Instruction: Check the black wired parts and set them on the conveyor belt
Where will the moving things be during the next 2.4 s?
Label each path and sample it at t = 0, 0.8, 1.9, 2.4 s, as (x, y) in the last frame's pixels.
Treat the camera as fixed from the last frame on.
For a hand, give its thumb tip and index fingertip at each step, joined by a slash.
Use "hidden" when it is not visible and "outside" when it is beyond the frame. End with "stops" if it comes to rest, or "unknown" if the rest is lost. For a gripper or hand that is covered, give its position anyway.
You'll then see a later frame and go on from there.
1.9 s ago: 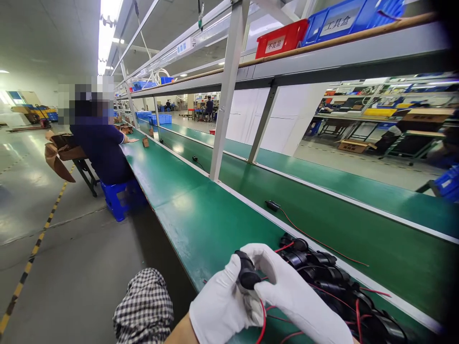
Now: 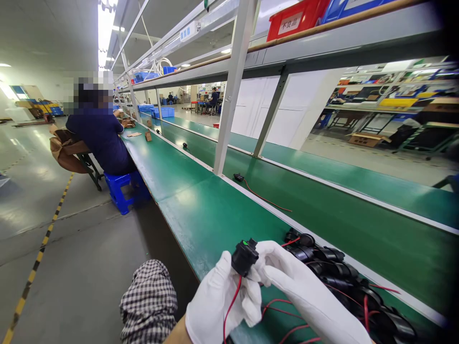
black part with red wire: (245, 257) hidden hidden (312, 215)
black part with red wire: (300, 240) (300, 240) (290, 217) (242, 268)
left hand: (226, 249)/(256, 278) (227, 251)/(230, 250) (233, 242)/(239, 244) (254, 279)/(257, 269)

